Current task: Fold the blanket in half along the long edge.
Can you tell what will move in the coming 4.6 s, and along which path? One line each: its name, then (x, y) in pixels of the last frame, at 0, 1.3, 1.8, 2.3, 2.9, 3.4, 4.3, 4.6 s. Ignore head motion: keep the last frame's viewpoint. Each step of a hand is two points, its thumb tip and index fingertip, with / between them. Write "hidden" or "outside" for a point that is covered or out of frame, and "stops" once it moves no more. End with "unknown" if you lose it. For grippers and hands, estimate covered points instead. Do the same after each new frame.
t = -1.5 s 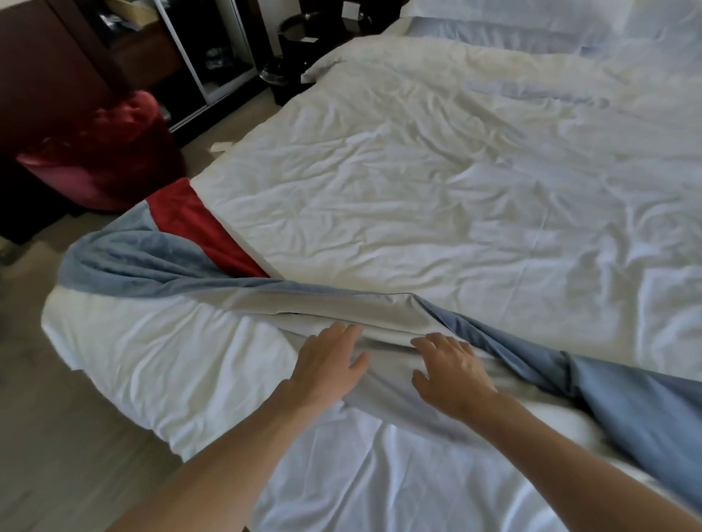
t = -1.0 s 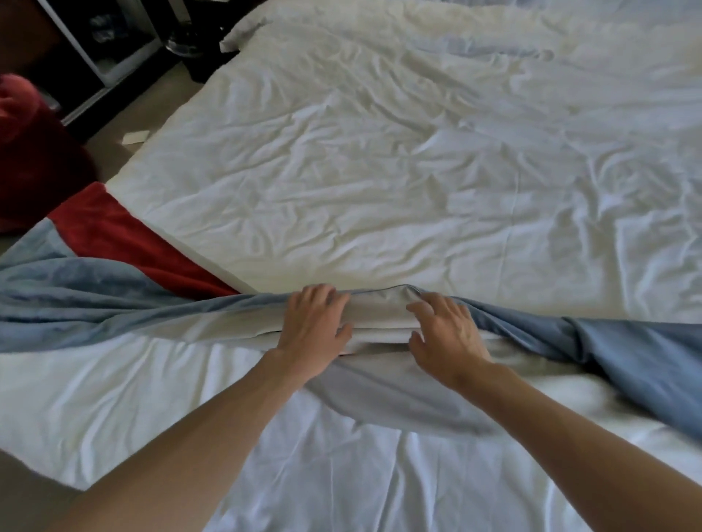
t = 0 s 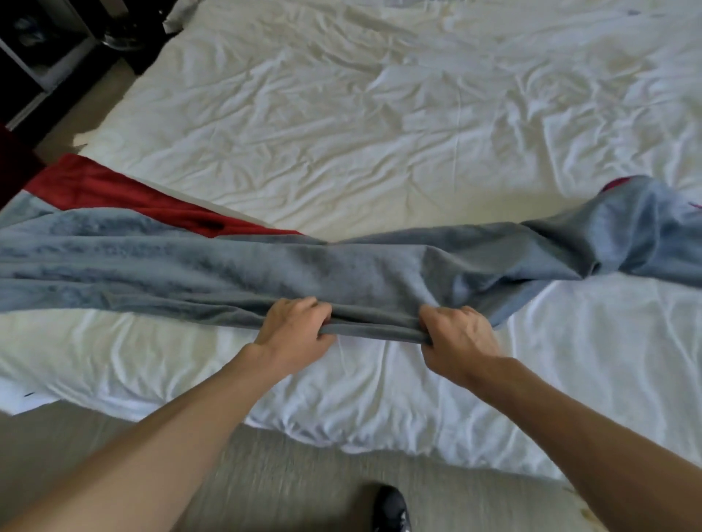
blue-gray blanket with red stripe: (367, 280) (337, 312) (321, 322) (324, 318) (325, 284) (328, 282) (277, 297) (263, 295)
left hand: (330, 327)/(322, 325) (313, 255)/(312, 240) (282, 233)/(294, 235) (291, 220)/(291, 223) (294, 207)/(286, 203) (279, 181)/(272, 196) (190, 203)/(202, 197) (183, 176)/(182, 178)
right hand: (425, 331)/(429, 328) (374, 264)/(370, 254) (351, 259)/(348, 241) (355, 236)/(360, 240) (377, 191)/(376, 192) (334, 175)/(351, 193) (240, 199)/(242, 191) (236, 192)/(243, 191)

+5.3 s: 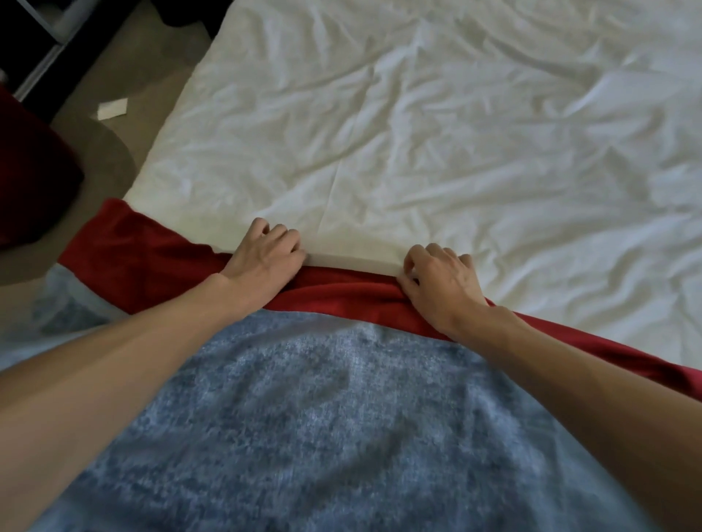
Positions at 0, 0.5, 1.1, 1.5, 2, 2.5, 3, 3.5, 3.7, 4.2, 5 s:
blue-gray blanket with red stripe: (400, 411) (394, 415) (395, 390) (393, 392) (365, 394) (365, 394) (306, 358) (287, 345) (270, 333) (245, 329) (191, 376)
left hand: (274, 267)/(286, 267) (259, 256)/(282, 246) (303, 209)/(299, 203) (295, 237)/(287, 199) (235, 279)/(221, 236) (112, 265)/(129, 239) (110, 225)/(119, 192) (125, 190)/(127, 189) (109, 164)/(111, 163) (117, 194)/(116, 168) (37, 324)/(66, 289)
right hand: (397, 267)/(409, 267) (418, 271)/(411, 271) (432, 222)/(429, 231) (372, 250)/(384, 220) (329, 310)/(341, 261) (236, 286)/(248, 237) (180, 215)/(184, 221) (177, 187)/(192, 198) (165, 171)/(183, 181) (178, 193)/(189, 176) (111, 360)/(126, 322)

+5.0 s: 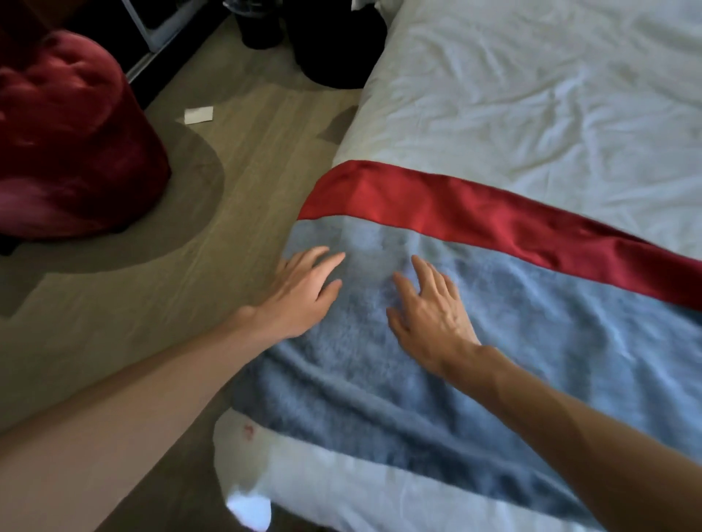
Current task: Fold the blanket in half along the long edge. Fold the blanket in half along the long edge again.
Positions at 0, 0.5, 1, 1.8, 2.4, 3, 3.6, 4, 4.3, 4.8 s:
blue-gray blanket with red stripe: (505, 329) (517, 371) (503, 380) (495, 392) (632, 425) outside outside stops
left hand: (337, 279)/(339, 253) (300, 427)/(296, 390) (267, 429)/(260, 427) (319, 460)/(319, 417) (424, 506)/(421, 467) (482, 527)/(483, 454) (533, 429)/(524, 371) (580, 389)/(546, 329) (578, 322)/(571, 283) (571, 263)/(576, 235)
right hand: (396, 317)/(404, 284) (357, 454)/(360, 418) (352, 458)/(352, 458) (369, 473)/(371, 437) (524, 526)/(527, 503) outside/(538, 517) (610, 507)/(606, 458) (643, 428)/(647, 382) (638, 354)/(642, 317) (660, 275)/(650, 276)

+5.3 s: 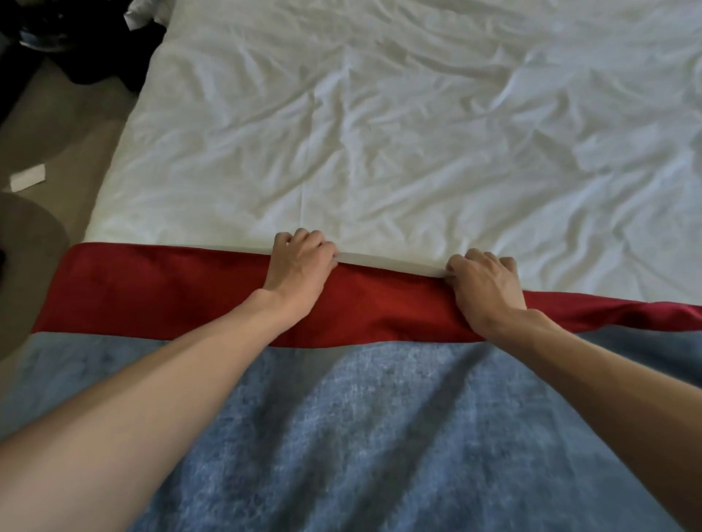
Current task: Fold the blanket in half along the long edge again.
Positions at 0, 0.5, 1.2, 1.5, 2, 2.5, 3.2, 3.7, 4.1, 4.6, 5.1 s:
blue-gray blanket with red stripe: (417, 400) (411, 381) (417, 384) (449, 403) (449, 403) (449, 403) (562, 384) (584, 396) (622, 417) (678, 424) (678, 424)
left hand: (334, 255)/(335, 252) (322, 221)/(323, 227) (399, 279)/(392, 238) (411, 295)/(400, 249) (491, 365)/(491, 304) (599, 448)/(576, 382) outside outside outside outside (653, 321)/(662, 287)
right hand: (457, 270)/(454, 274) (463, 223)/(459, 226) (446, 265)/(462, 233) (443, 301)/(457, 258) (534, 376)/(552, 326) (667, 488)/(661, 433) outside outside outside outside outside

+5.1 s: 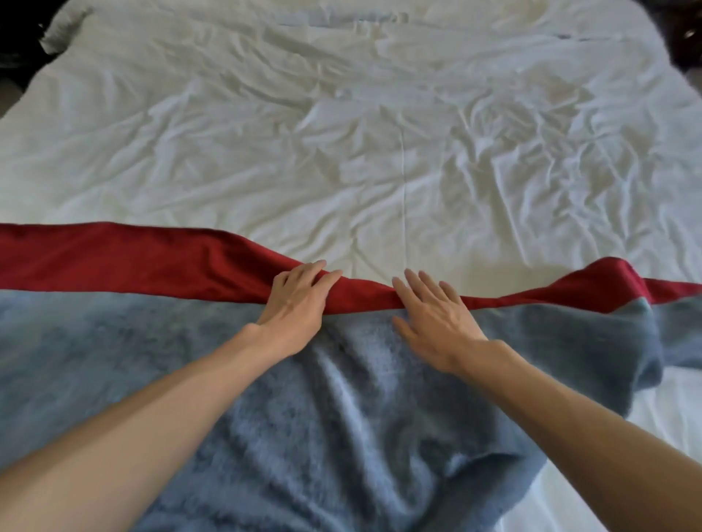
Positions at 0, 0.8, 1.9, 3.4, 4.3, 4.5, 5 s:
blue-gray blanket with red stripe: (367, 384) (381, 374) (388, 354) (406, 361) (406, 361) (406, 365) (400, 383)
left hand: (316, 292)/(336, 268) (344, 252)/(340, 256) (364, 234)/(358, 238) (394, 325)/(384, 287) outside/(440, 510) outside/(438, 528) outside
right hand: (394, 314)/(396, 273) (385, 319)/(404, 332) (453, 279)/(460, 279) (430, 330)/(434, 296) outside/(516, 492) (528, 520)/(498, 465) (544, 507)/(530, 498)

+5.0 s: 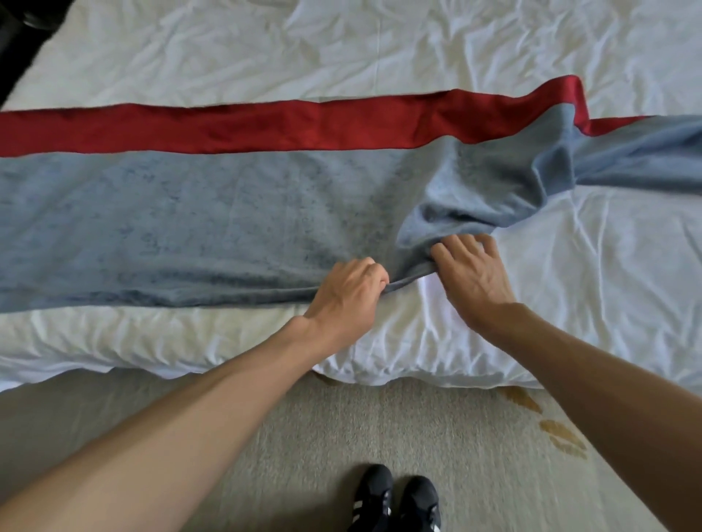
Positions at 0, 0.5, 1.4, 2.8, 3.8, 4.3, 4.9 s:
blue-gray blanket with red stripe: (356, 203) (369, 206) (375, 199) (373, 199) (378, 209) (393, 212) (467, 198)
left hand: (365, 282)/(375, 289) (398, 313)/(396, 295) (425, 271)/(436, 271) (434, 275)/(423, 281) (434, 310)/(439, 293) (493, 302)/(488, 279) (565, 259)/(573, 213)
right hand: (462, 275)/(446, 262) (479, 292)/(472, 278) (470, 285)/(469, 276) (463, 277)/(472, 269) (470, 313)/(478, 318) (542, 329)/(537, 291) (635, 277)/(630, 229)

